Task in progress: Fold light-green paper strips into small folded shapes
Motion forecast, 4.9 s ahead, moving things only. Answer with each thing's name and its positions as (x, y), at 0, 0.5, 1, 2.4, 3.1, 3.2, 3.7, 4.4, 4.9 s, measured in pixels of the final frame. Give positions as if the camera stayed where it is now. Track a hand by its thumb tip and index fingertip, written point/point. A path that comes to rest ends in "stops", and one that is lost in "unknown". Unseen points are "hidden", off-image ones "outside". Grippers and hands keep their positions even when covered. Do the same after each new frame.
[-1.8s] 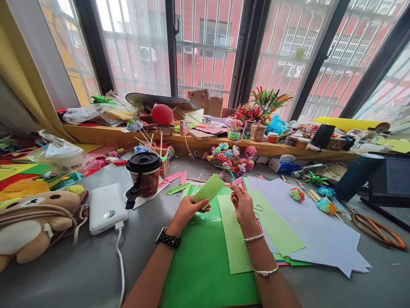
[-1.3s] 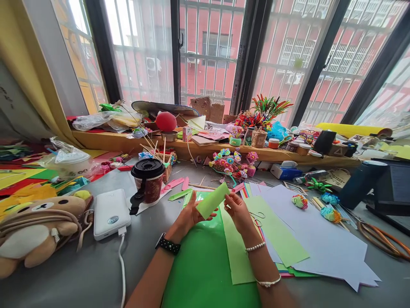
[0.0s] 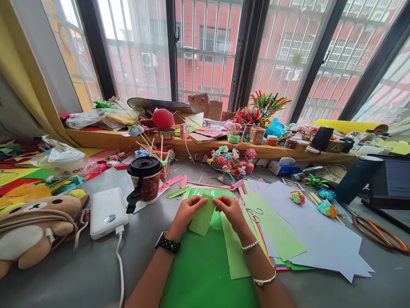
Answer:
light-green paper strip: (203, 216) (202, 221) (208, 189) (187, 191) (189, 191) (190, 191) (194, 192) (188, 192) (181, 192)
small metal scissors: (253, 212) (253, 212) (253, 212) (252, 212) (254, 200) (245, 194) (220, 190) (215, 199) (203, 214)
left hand: (208, 201)/(207, 204) (208, 201)/(206, 207) (205, 198)/(211, 197) (202, 196)/(203, 200) (204, 197)/(205, 203) (205, 198)/(206, 203) (209, 200)/(209, 206) (203, 197)/(202, 202) (196, 193)/(197, 198)
right hand: (215, 200)/(214, 205) (212, 204)/(212, 207) (221, 195)/(220, 197) (259, 217)/(258, 213) (255, 207)/(259, 210) (243, 198)/(246, 201) (216, 193)/(215, 197) (212, 197)/(208, 208) (199, 217)/(199, 227)

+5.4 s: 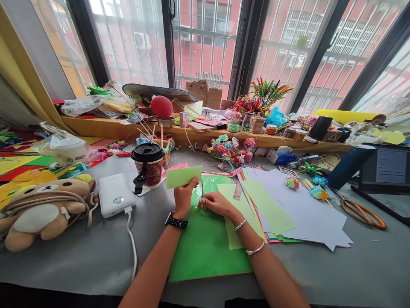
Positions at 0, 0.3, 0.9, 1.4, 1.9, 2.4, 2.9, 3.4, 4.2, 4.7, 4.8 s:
right hand: (199, 200)/(199, 209) (200, 196)/(198, 208) (201, 194)/(197, 207) (201, 194)/(198, 207) (201, 193)/(197, 207) (202, 193)/(198, 206) stops

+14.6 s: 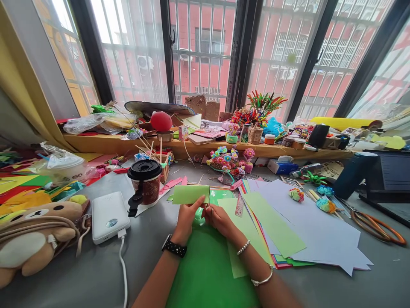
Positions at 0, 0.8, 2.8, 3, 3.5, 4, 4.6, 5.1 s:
light-green paper strip: (191, 194) (192, 195) hidden (191, 195) (193, 194) (190, 194) (200, 193) (204, 187)
small metal scissors: (208, 203) (210, 203) (209, 203) (209, 202) (210, 203) (213, 197) (226, 191) (227, 191)
right hand: (208, 204)/(203, 218) (209, 203)/(204, 217) (208, 205)/(204, 218) (208, 204)/(205, 218) (209, 204)/(205, 218) (212, 201)/(207, 214) (217, 197)/(218, 202) (219, 195)/(218, 201)

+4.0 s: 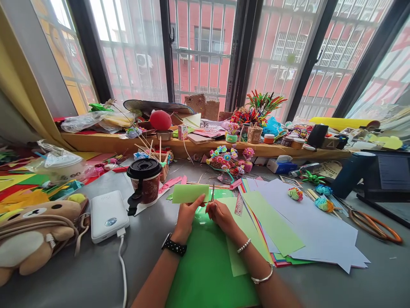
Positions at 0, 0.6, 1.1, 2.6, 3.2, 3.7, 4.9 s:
light-green paper strip: (190, 193) (200, 192) (204, 186) (209, 205) (210, 216) stops
small metal scissors: (213, 196) (227, 190) (227, 190) (218, 193) stops
left hand: (205, 197)/(205, 198) (212, 203)/(210, 206) (202, 196)/(202, 196) (207, 200)/(209, 198) (210, 206)/(210, 209) stops
right hand: (212, 200)/(207, 214) (217, 196)/(218, 201) (219, 194)/(218, 201) (215, 204)/(217, 207) (217, 206)/(214, 209) (216, 203)/(215, 205) (215, 204)/(213, 206)

